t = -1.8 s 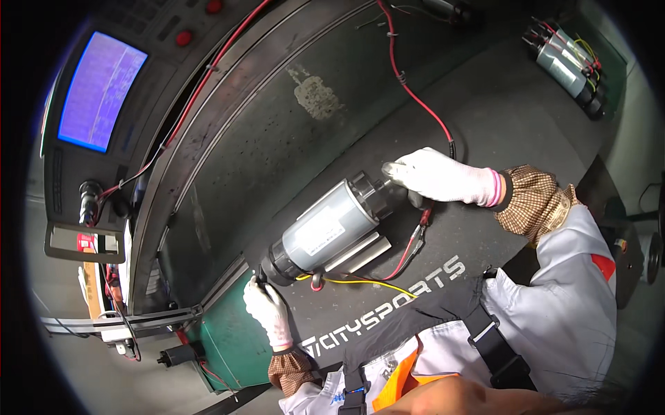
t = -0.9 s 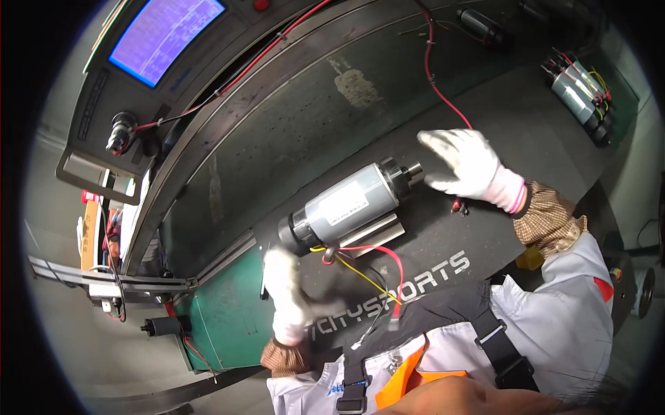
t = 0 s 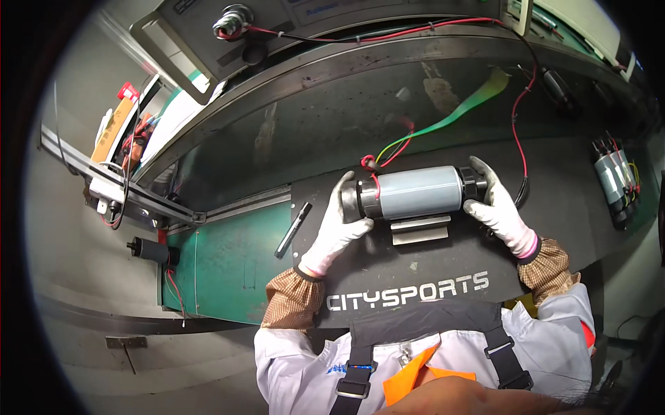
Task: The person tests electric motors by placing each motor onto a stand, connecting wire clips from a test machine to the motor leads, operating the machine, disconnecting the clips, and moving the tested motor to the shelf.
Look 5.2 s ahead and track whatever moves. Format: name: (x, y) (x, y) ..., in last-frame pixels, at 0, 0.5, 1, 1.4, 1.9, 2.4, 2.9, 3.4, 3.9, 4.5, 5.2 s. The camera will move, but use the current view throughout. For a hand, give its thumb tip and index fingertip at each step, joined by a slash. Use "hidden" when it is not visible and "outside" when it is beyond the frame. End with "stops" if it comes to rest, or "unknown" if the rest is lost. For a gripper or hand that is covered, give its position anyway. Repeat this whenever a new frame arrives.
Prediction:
gray cylindrical electric motor: (416, 193) (480, 222) (475, 101) (503, 101) stops
gray cylindrical electric motor: (610, 182) (610, 182) (610, 182) (610, 182) (608, 175) (534, 228) (472, 245) (436, 222) (415, 190) (404, 192) (404, 192)
red and black test clips with cable: (528, 214) (528, 214) (528, 214) (528, 214) (528, 214) (528, 214) (528, 214) hidden hidden (484, 229) (489, 251)
left hand: (376, 224)/(352, 172) (476, 263)/(482, 205) (417, 269)/(423, 250) (393, 271)/(399, 263) (413, 286)/(438, 280) (508, 311)/(538, 279) (433, 314)/(451, 283) (384, 258)/(370, 215) (428, 242)/(444, 207) (481, 261)/(481, 254) (452, 268)/(453, 265)
right hand: (464, 208)/(469, 161) (505, 199)/(470, 203) (470, 95)/(481, 91) (507, 152)/(503, 129) (603, 183)/(610, 167) (535, 219)/(543, 230) (499, 211)/(507, 208) (495, 229)/(494, 215) (489, 218)/(494, 172) (505, 182)/(496, 174) (490, 252)/(486, 243)

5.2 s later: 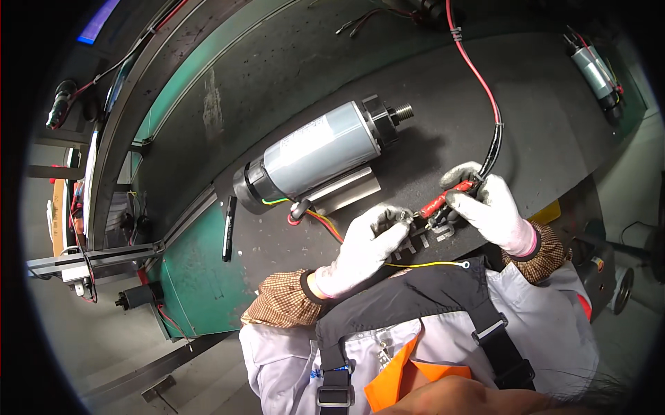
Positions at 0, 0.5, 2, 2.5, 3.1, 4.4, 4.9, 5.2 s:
gray cylindrical electric motor: (317, 151) (317, 151) (317, 151) (324, 152) (324, 154) (320, 153) (305, 159) (319, 153)
red and black test clips with cable: (442, 204) (441, 211) (451, 197) (449, 164) stops
left hand: (406, 227)/(408, 220) (407, 229)/(409, 220) (405, 242)/(403, 181) (352, 177)/(323, 106) (368, 180)/(329, 110) (368, 179)/(332, 118) (340, 216)/(318, 163) (217, 216)/(201, 208)
right hand: (449, 197)/(443, 186) (449, 203)/(445, 192) (462, 191)/(452, 178) (463, 78)/(467, 58) (421, 139)/(402, 98) unknown

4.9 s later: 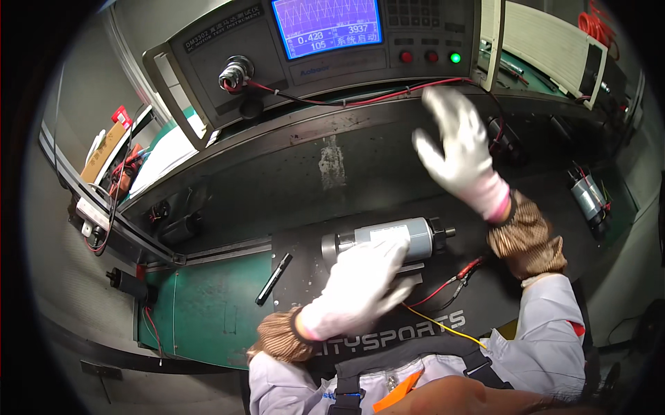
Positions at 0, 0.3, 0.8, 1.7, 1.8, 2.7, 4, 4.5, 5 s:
gray cylindrical electric motor: (389, 242) (387, 242) (380, 241) (409, 240) (394, 241) (395, 243) (388, 241) (383, 243) (393, 240)
black marker pen: (273, 278) (278, 268) (362, 279) (316, 277) (313, 272) (279, 269) (276, 278) stops
left hand: (401, 286)/(404, 245) (275, 259)/(265, 246) (345, 301)/(359, 276) (325, 280)/(326, 261) (320, 277)/(321, 256) (283, 273)/(280, 256) (388, 330)/(402, 321) (336, 272)/(308, 224) (356, 272)/(327, 219)
right hand: (422, 133)/(430, 90) (417, 228)/(419, 206) (376, 293)/(352, 275) (455, 199)/(452, 180) (452, 208)/(445, 186) (461, 237)/(456, 224) (457, 229)/(450, 219) (438, 261)/(439, 214) (436, 256)/(441, 205)

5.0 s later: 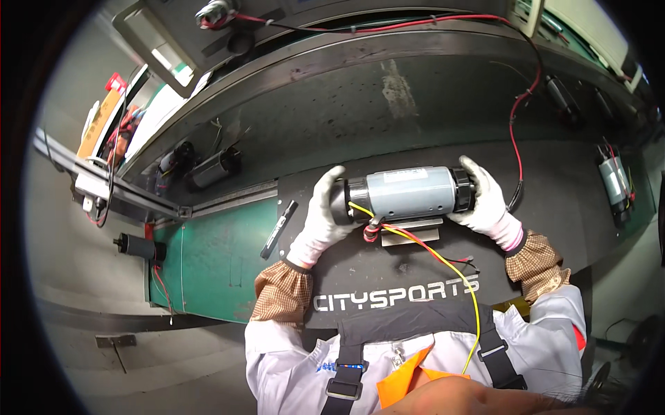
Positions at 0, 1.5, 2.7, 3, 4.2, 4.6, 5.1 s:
gray cylindrical electric motor: (407, 193) (471, 91) (507, 95) stops
gray cylindrical electric motor: (614, 183) (614, 183) (575, 224) (531, 231) (408, 200) (397, 197) (399, 193)
red and black test clips with cable: (525, 216) (525, 216) (525, 216) (525, 216) (525, 216) (525, 216) (514, 253)
left hand: (366, 225)/(334, 167) (390, 277)/(397, 264) (430, 297)/(444, 288) (510, 300)/(534, 277) (363, 234)/(339, 174) (340, 231)/(335, 175) (396, 265)/(395, 245)
right hand: (454, 213)/(463, 158) (459, 102)/(465, 82) (565, 219)/(577, 210) (516, 202)/(526, 177) (460, 190)/(464, 186) (491, 168)/(505, 144) (537, 211)/(529, 206)

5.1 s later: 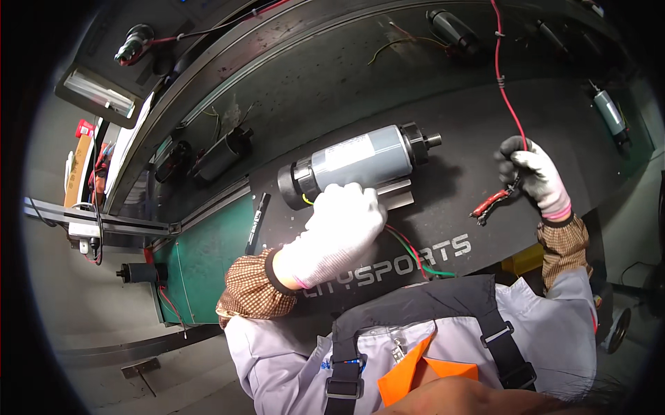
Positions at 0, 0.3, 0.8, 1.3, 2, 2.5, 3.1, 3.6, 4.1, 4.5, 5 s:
red and black test clips with cable: (492, 203) (501, 226) (458, 173) (441, 189) (431, 202) (442, 207) (447, 204) (453, 186) stops
left hand: (370, 236)/(365, 216) (445, 244)/(443, 242) (426, 223)/(429, 219) (420, 218)/(428, 222) (421, 230)/(423, 231) (415, 228)/(418, 211) (407, 232)/(411, 205) (393, 193)/(377, 130) (389, 197)/(372, 133) (394, 196)/(377, 136) (393, 188)/(377, 136)
right hand: (517, 153)/(508, 149) (505, 197)/(491, 212) (469, 159)/(461, 155) (450, 185)/(446, 176) (437, 213)/(433, 199) (450, 214)/(446, 202) (448, 212)/(442, 203) (425, 14)/outside (440, 144)/(424, 109) (442, 168)/(429, 126) (416, 36)/(396, 1)

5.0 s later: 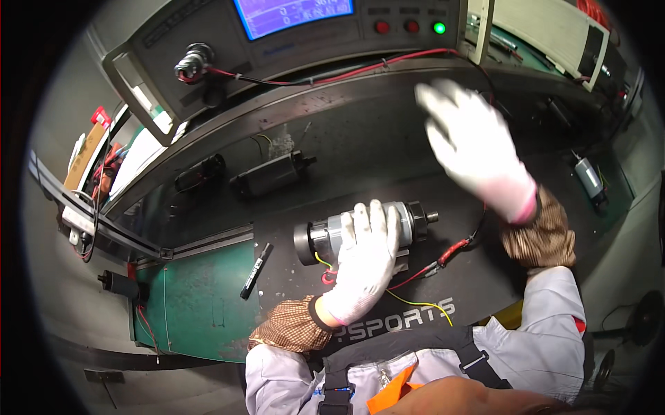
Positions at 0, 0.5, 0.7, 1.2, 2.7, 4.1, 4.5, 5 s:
black marker pen: (257, 270) (257, 270) (257, 270) (257, 277) (315, 256) (258, 264) (250, 275) (250, 275)
red and black test clips with cable: (452, 252) (452, 252) (452, 252) (452, 252) (452, 252) (452, 252) (446, 283) hidden
left hand: (394, 255)/(388, 208) (398, 304)/(408, 264) (295, 271)/(294, 261) (276, 259)/(261, 248) (318, 259)/(316, 249) (269, 261)/(256, 236) (378, 318)/(389, 298) (328, 258)/(288, 203)
right hand: (437, 126)/(428, 93) (405, 65)/(407, 26) (409, 151)/(407, 115) (400, 207)/(397, 183) (426, 187)/(421, 173) (443, 221)/(440, 216) (438, 277)/(450, 265) (409, 237)/(411, 187)

